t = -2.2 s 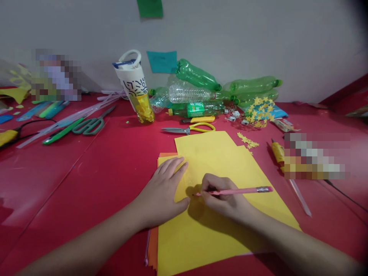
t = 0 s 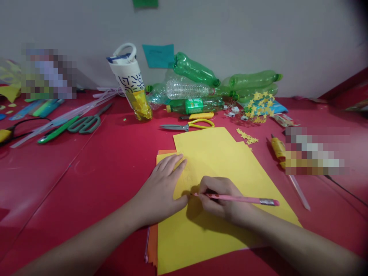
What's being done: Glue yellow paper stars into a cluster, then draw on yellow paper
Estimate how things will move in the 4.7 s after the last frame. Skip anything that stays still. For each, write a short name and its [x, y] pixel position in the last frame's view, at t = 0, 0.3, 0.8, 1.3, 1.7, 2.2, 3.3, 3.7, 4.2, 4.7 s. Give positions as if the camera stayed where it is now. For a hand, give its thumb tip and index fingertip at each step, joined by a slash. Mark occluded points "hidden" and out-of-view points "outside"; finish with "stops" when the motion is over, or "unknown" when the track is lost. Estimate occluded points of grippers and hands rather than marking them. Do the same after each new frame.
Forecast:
pink pencil: [236, 199] [234, 190] [234, 190] [216, 192] [231, 208] [254, 168] [228, 160] stops
yellow paper sheet: [213, 165] [213, 165] [213, 165] [212, 159] [223, 193] [230, 195] [228, 186] stops
left hand: [185, 192]/[188, 162] [188, 193]/[188, 162] [187, 194]/[188, 162] [176, 181]/[183, 155] [175, 183]/[180, 155] [173, 176]/[184, 156] [179, 165]/[188, 163] [178, 167]/[191, 166] stops
right hand: [203, 197]/[205, 201] [203, 194]/[205, 197] [204, 192]/[207, 195] [203, 191]/[198, 172] [207, 199]/[205, 182] [223, 158]/[214, 165] [206, 163]/[209, 164] [205, 164]/[208, 165] [204, 164]/[207, 165] [203, 158]/[206, 162]

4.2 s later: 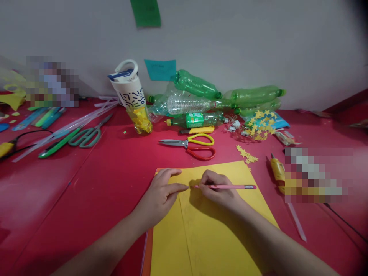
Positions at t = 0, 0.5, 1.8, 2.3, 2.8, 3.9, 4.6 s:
pink pencil: [225, 186] [226, 186] [226, 187] [222, 190] [227, 190] [226, 195] [234, 176]
left hand: [176, 188]/[189, 189] [176, 189]/[189, 189] [176, 189]/[188, 186] [177, 189]/[188, 185] [177, 189]/[188, 186] [177, 188]/[188, 186] [183, 197]/[190, 184]
right hand: [202, 187]/[205, 190] [201, 181]/[204, 186] [204, 187]/[207, 189] [199, 186]/[201, 190] [204, 186]/[207, 189] [203, 190]/[204, 194] [210, 173]/[209, 175]

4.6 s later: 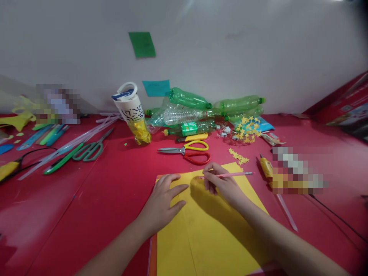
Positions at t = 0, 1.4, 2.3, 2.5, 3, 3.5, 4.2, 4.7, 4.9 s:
pink pencil: [227, 176] [222, 195] [224, 195] [224, 195] [223, 195] [218, 198] [223, 197] stops
right hand: [205, 175]/[205, 177] [198, 194]/[201, 198] [202, 193]/[205, 195] [203, 195]/[205, 196] [202, 195]/[204, 198] [194, 194]/[197, 200] [200, 192]/[203, 197] [203, 192]/[205, 196] [200, 194]/[203, 199]

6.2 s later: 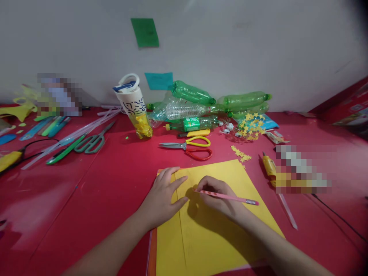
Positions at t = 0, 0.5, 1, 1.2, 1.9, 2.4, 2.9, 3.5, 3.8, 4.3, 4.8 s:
right hand: [203, 195]/[201, 193] [201, 196]/[202, 200] [201, 192]/[202, 196] [200, 190]/[202, 195] [204, 194]/[206, 195] [203, 194]/[207, 197] [198, 194]/[201, 198] [199, 193]/[202, 198] [202, 193]/[204, 196] [204, 194]/[205, 196] [200, 198]/[202, 203]

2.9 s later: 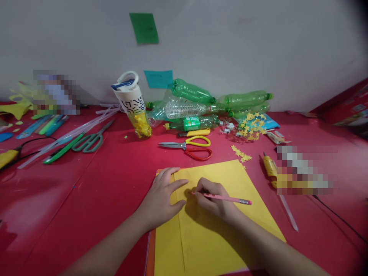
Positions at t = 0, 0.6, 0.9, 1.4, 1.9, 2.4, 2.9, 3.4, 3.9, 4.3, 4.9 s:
pink pencil: [221, 198] [222, 199] [224, 199] [226, 199] [223, 203] [222, 204] [234, 188] [226, 196] [231, 199] [228, 198] [226, 198]
left hand: [183, 199]/[188, 183] [183, 199]/[189, 183] [184, 200]/[189, 183] [183, 199]/[189, 182] [183, 199]/[189, 183] [183, 198]/[189, 183] [181, 196]/[188, 180] [189, 203]/[193, 183] [179, 193]/[189, 191] [181, 193]/[188, 197] [185, 200]/[191, 194]
right hand: [198, 195]/[200, 199] [199, 194]/[201, 199] [202, 194]/[203, 197] [203, 194]/[205, 197] [200, 199]/[202, 204] [199, 200]/[200, 205] [210, 182]/[210, 181] [206, 199]/[204, 195] [207, 200]/[208, 200] [204, 200]/[207, 201] [203, 200]/[207, 203]

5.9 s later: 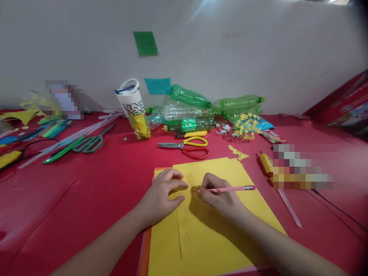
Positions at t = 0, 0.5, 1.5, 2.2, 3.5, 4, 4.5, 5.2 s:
pink pencil: [225, 189] [226, 188] [224, 195] [229, 193] [232, 188] [226, 199] [224, 202] [224, 187]
yellow paper sheet: [214, 201] [214, 201] [214, 201] [214, 201] [211, 197] [211, 198] [210, 203] [203, 185]
left hand: [182, 196]/[189, 188] [183, 196]/[189, 188] [182, 196]/[189, 188] [183, 196]/[189, 188] [180, 192]/[189, 185] [183, 197]/[187, 178] [175, 182]/[182, 172] [170, 176]/[174, 158]
right hand: [202, 190]/[206, 193] [205, 194]/[208, 195] [199, 193]/[203, 197] [205, 193]/[210, 195] [205, 187]/[206, 188] [201, 201]/[202, 202] [200, 199]/[198, 200] [202, 182]/[201, 183]

